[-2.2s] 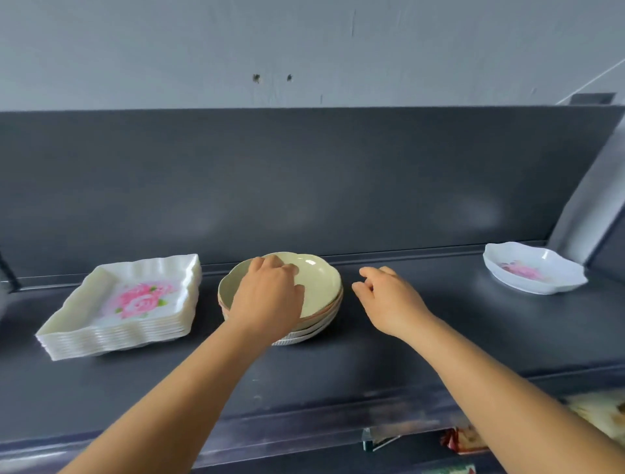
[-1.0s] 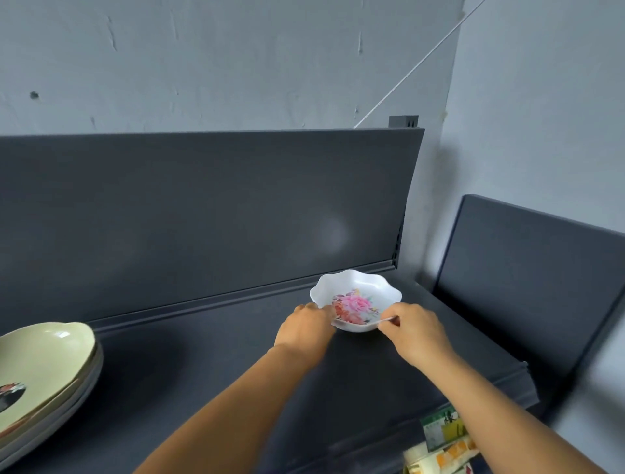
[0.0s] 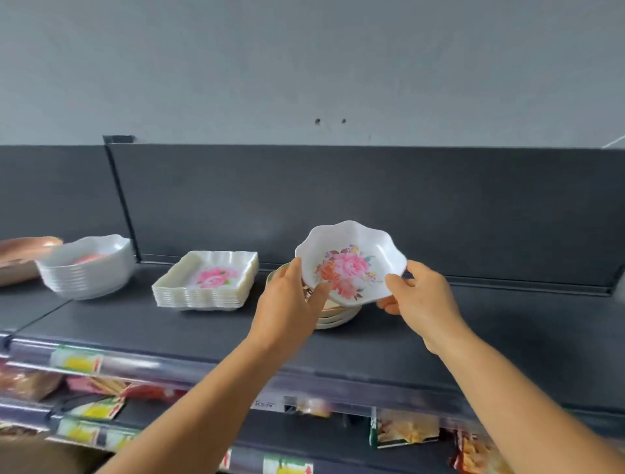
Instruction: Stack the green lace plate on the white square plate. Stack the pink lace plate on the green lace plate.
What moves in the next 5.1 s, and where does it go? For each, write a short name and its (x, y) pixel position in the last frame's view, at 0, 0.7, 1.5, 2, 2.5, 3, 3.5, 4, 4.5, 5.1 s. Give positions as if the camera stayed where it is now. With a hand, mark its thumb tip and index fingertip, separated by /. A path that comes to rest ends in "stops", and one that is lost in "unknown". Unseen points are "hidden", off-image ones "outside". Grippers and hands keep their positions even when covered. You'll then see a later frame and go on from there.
white scalloped floral bowl: (350, 263) (101, 273) (74, 241) (80, 249) stops
green-topped stack of lace plates: (314, 303) (314, 303) (314, 303) (314, 303) (314, 303) (314, 303) (318, 292) (293, 254) (155, 232) outside
left hand: (325, 278)/(311, 275) (40, 299)/(44, 296) (24, 248)/(26, 257) (35, 253)/(36, 258) (117, 265)/(131, 250) (250, 277)/(248, 278) (279, 290)/(275, 299) (243, 253)/(246, 260) (86, 233)/(99, 235) outside
right hand: (392, 278)/(384, 268) (131, 278)/(123, 275) (89, 237)/(102, 242) (95, 249)/(94, 259) (148, 264)/(164, 265) (292, 279)/(306, 274) (344, 297)/(353, 299) (322, 259)/(328, 258) (179, 234)/(187, 233) (5, 228)/(32, 229)

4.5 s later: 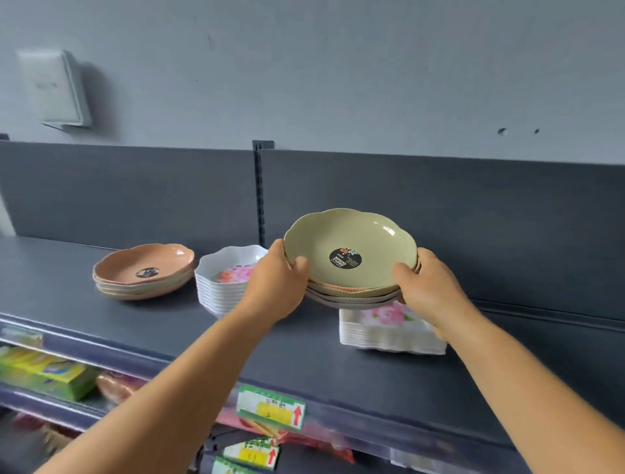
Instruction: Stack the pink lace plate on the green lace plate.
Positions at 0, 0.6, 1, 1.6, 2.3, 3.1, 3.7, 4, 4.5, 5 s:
green-topped stack of lace plates: (351, 257) (175, 247) (145, 249) (158, 260) (165, 263) (81, 251) outside outside outside outside
pink-topped stack of lace plates: (144, 271) (144, 271) (144, 271) (144, 271) (135, 294) (62, 285) outside outside outside outside
left hand: (298, 258)/(300, 258) (93, 249)/(106, 251) (72, 248)/(87, 250) (94, 256)/(106, 241) (98, 255)/(114, 252) (7, 251)/(15, 234) outside outside outside outside
right hand: (401, 265)/(399, 262) (191, 242)/(206, 244) (164, 244)/(181, 243) (169, 258)/(185, 256) (184, 259)/(187, 258) (96, 248)/(105, 237) outside/(13, 232) outside/(3, 228) outside/(0, 226) outside/(22, 233)

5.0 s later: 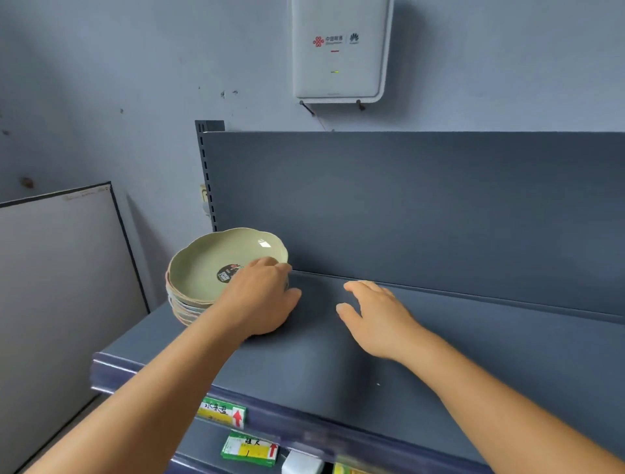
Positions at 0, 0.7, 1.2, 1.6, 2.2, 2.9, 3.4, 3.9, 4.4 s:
white scalloped floral bowl: outside outside outside outside (615, 315) (395, 295) (371, 285) (371, 280) (366, 278)
stack of white scalloped bowls: outside outside outside outside (571, 358) (386, 336) (366, 325) (366, 319) (357, 311)
left hand: (298, 284)/(291, 268) outside outside outside (582, 315)/(570, 317) (350, 295)/(363, 300) (330, 285)/(336, 291) (329, 285)/(328, 296) (435, 317)/(409, 300)
right hand: (339, 296)/(343, 276) outside outside outside outside (435, 315)/(426, 310) (398, 296)/(396, 307) (396, 294)/(400, 301) (476, 334)/(478, 305)

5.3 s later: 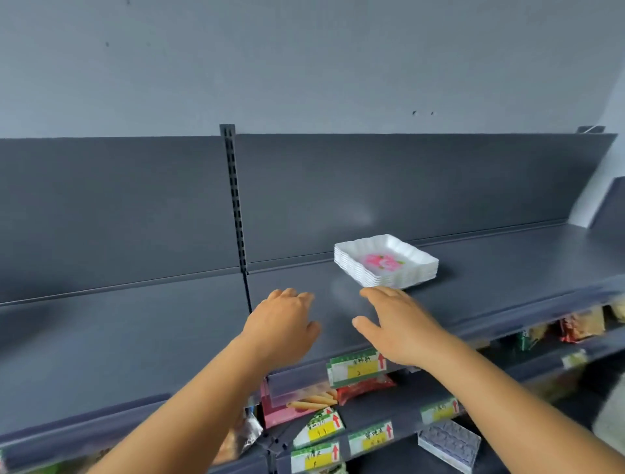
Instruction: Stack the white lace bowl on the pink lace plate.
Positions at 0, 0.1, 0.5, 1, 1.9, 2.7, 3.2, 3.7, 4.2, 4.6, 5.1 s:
stack of white square floral plates: (385, 262) (385, 262) (385, 262) (374, 280) (272, 284) (115, 320) (90, 319) (108, 311) (93, 312) stops
left hand: (317, 316)/(310, 295) (337, 308)/(328, 289) (373, 270)/(352, 266) (368, 267)/(357, 269) (248, 291)/(256, 283) (5, 338)/(43, 326) outside outside outside outside outside
right hand: (353, 312)/(360, 285) (379, 304)/(385, 284) (423, 267)/(430, 251) (421, 254)/(415, 255) (333, 265)/(315, 261) (149, 311)/(141, 312) (77, 312)/(111, 284) (12, 359)/(10, 339) outside outside outside

